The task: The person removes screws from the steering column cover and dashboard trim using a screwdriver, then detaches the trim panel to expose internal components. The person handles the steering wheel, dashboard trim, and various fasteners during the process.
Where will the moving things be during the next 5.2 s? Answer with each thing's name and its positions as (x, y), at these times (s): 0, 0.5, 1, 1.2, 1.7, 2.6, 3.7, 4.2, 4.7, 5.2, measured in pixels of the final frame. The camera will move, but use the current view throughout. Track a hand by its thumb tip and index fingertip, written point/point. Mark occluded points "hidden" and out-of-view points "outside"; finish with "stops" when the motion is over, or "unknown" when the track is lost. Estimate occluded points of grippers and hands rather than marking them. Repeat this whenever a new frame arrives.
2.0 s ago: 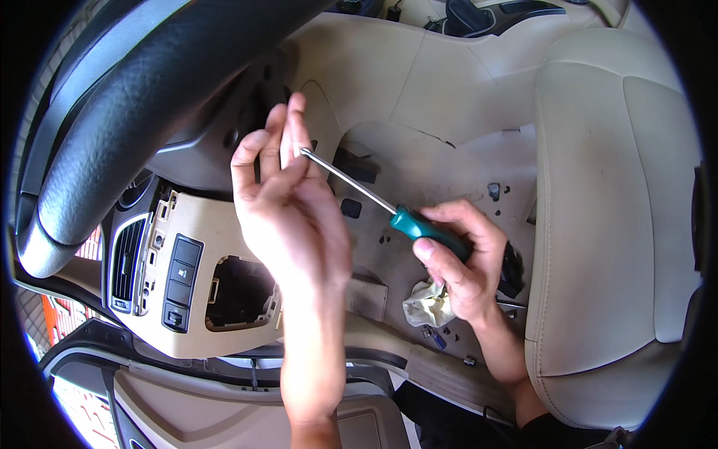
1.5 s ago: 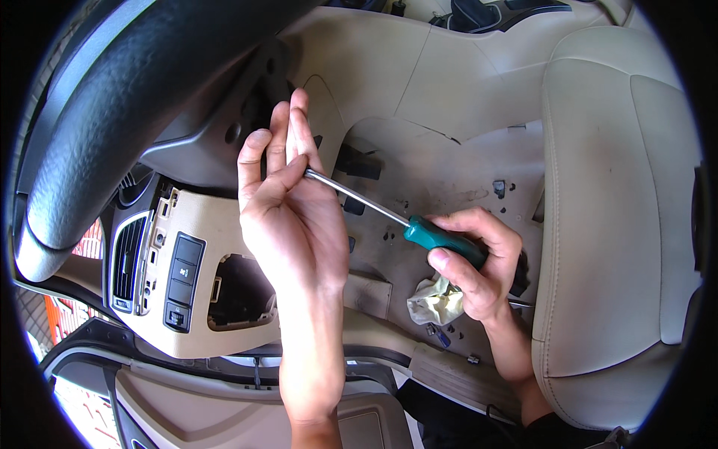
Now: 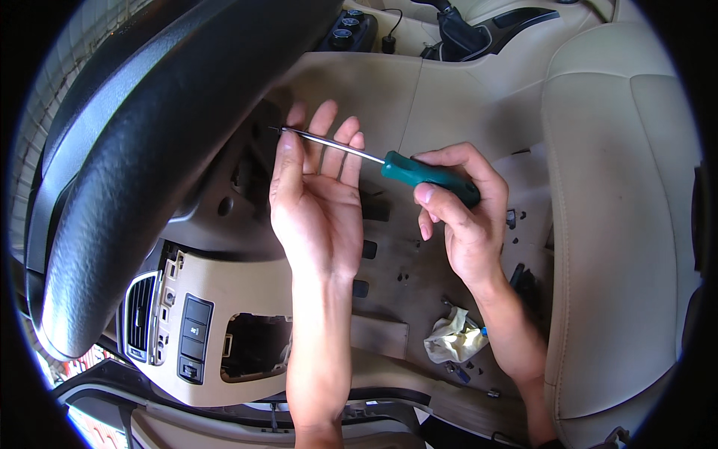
green-handled screwdriver: (387, 164) (369, 167) (354, 157) (350, 159) (350, 159) (350, 157) (345, 157) (351, 139) stops
small black screw: (274, 129) (273, 133) (261, 130) (259, 133) (259, 135) (259, 133) (258, 136) hidden hidden hidden
left hand: (282, 140)/(304, 105) (286, 148)/(318, 123) (278, 146)/(306, 119) (271, 147)/(302, 123) (273, 150)/(302, 126) (274, 149)/(304, 126) (273, 148)/(302, 128) (275, 130)/(301, 121) (275, 126)/(307, 118) (285, 122)/(313, 111)
right hand: (420, 183)/(424, 167) (400, 189)/(406, 169) (385, 184)/(387, 161) (379, 182)/(382, 160) (381, 182)/(384, 162) (379, 179)/(383, 161) (375, 175)/(378, 157) (417, 138)/(415, 162) (448, 126)/(428, 145) (421, 136)/(419, 158)

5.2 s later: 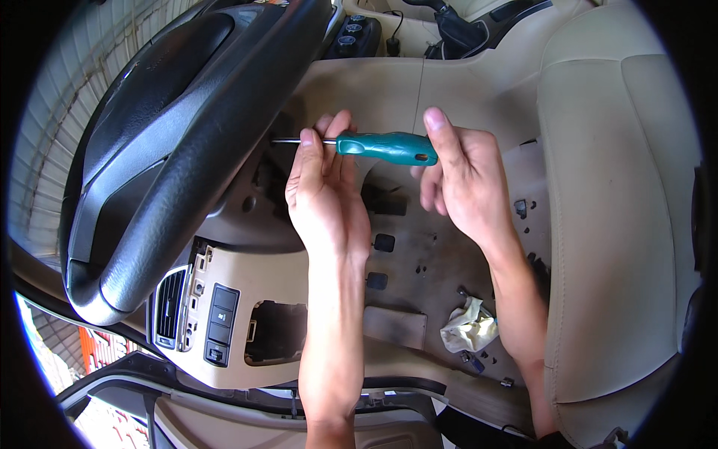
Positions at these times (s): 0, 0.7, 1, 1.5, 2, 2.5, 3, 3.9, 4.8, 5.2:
green-handled screwdriver: (355, 144) (365, 144) (365, 145) (360, 140) (360, 144) (351, 139) (363, 151) (331, 276) (474, 298) (512, 336)
left hand: (298, 130)/(322, 118) (344, 126)/(359, 117) (349, 129)/(363, 112) (341, 128)/(362, 116) (343, 127)/(365, 114) (378, 202)/(396, 198) (449, 270)/(461, 278) (319, 383)/(336, 379) (459, 360)/(458, 360) (492, 348)/(484, 346)
right hand: (417, 135)/(420, 154) (417, 137)/(409, 142) (403, 133)/(407, 153) (406, 131)/(406, 150) (402, 143)/(404, 137) (386, 136)/(392, 133) (408, 133)/(400, 151) (311, 282)/(320, 283) (451, 302)/(454, 300) (508, 352)/(509, 340)

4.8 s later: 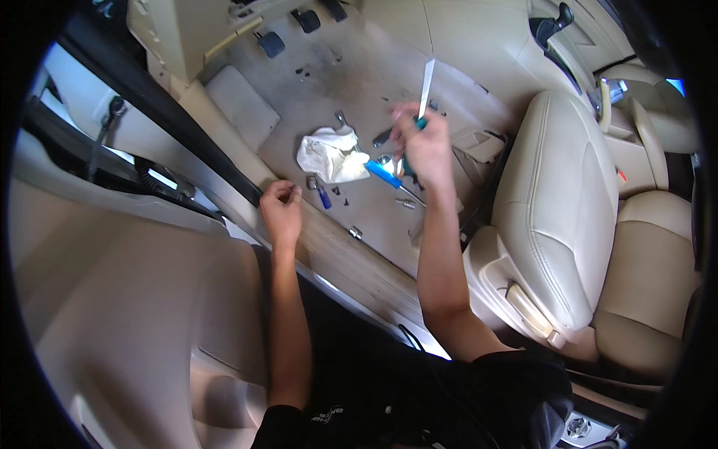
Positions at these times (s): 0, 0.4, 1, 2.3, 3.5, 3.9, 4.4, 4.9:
green-handled screwdriver: (421, 123) (362, 193) (378, 183) (375, 188) hidden hidden hidden hidden
left hand: (297, 187)/(293, 187) (337, 193)/(327, 187) (342, 187)/(340, 187) unknown
right hand: (396, 110)/(390, 111) (350, 207)/(357, 196) (367, 190)/(371, 182) (363, 198)/(365, 191) unknown

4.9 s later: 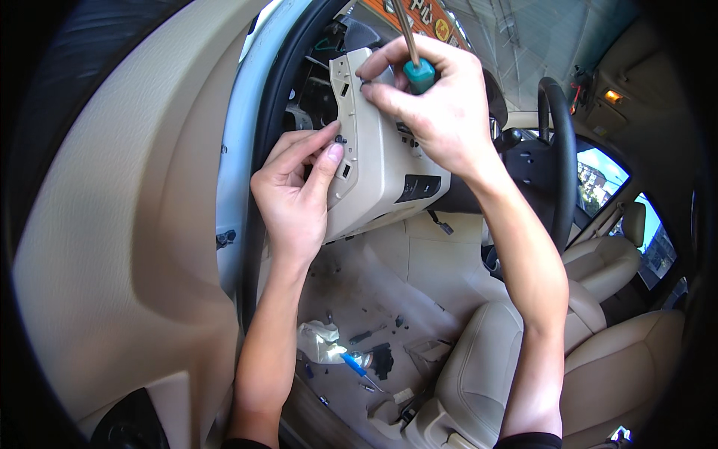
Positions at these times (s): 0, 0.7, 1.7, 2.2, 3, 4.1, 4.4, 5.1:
green-handled screwdriver: (417, 70) (448, 93) (464, 119) (465, 134) (418, 149) (507, 247) (498, 250) (486, 242)
small dark bolt: (340, 139) (344, 131) (341, 132) (338, 135) hidden (332, 58) hidden hidden
small metal screw: (365, 82) (389, 97) (399, 121) (403, 136) (372, 148) (467, 234) hidden hidden
left hand: (339, 149)/(336, 121) (343, 146)/(338, 127) (340, 142)/(338, 133) (343, 145)/(336, 139) (356, 143)/(358, 136) (327, 63)/(321, 62) (329, 63)/(316, 71) (323, 67)/(320, 62)
right hand: (378, 89)/(373, 74) (400, 106)/(398, 91) (411, 129)/(410, 114) (414, 143)/(414, 127) (381, 158)/(375, 122) (468, 244)/(474, 226) (463, 250)/(466, 233) (455, 239)/(456, 225)

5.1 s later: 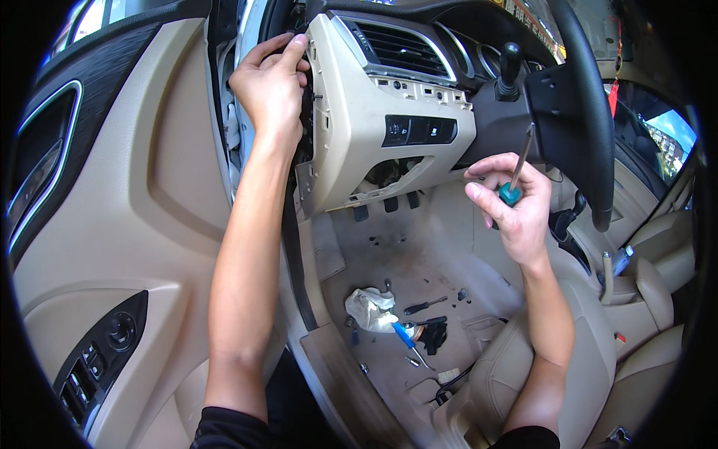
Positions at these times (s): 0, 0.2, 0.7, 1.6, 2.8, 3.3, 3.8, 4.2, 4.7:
green-handled screwdriver: (512, 190) (506, 188) (509, 186) (496, 190) (494, 191) (485, 196) (481, 201) (482, 201) (451, 224)
right hand: (470, 187)/(473, 171) (468, 186)/(471, 172) (470, 185)/(474, 171) (460, 192)/(461, 181) (459, 196)/(462, 187) (451, 201)/(456, 194) (447, 205)/(451, 199) (445, 211)/(450, 203) (423, 238)/(429, 227)

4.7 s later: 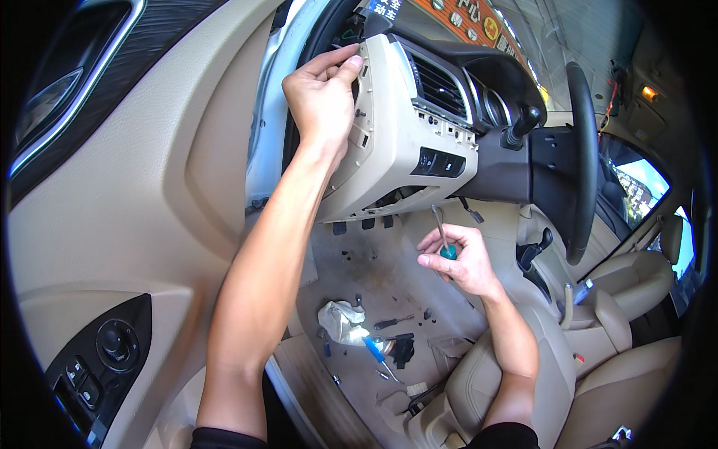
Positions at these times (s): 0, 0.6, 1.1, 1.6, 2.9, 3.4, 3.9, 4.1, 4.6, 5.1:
green-handled screwdriver: (447, 249) (460, 243) (459, 244) (461, 243) (413, 363) (415, 346) (404, 369) (405, 367) (383, 375) (363, 374)
left hand: (359, 60)/(356, 48) (349, 57)/(349, 60) (354, 59)/(352, 49) (353, 56)/(353, 45) outside (233, 447)/outside (216, 445)/(221, 448) (223, 448)/outside (203, 421)/(200, 423) (200, 407)/(197, 408)
right hand: (420, 259)/(424, 250) (432, 252)/(435, 243) (431, 253)/(434, 244) (433, 252)/(435, 243) (413, 370)/(410, 361) (408, 348)/(416, 347) (399, 362)/(403, 353) (402, 360)/(404, 349) (385, 366)/(390, 364) (374, 365)/(381, 363)

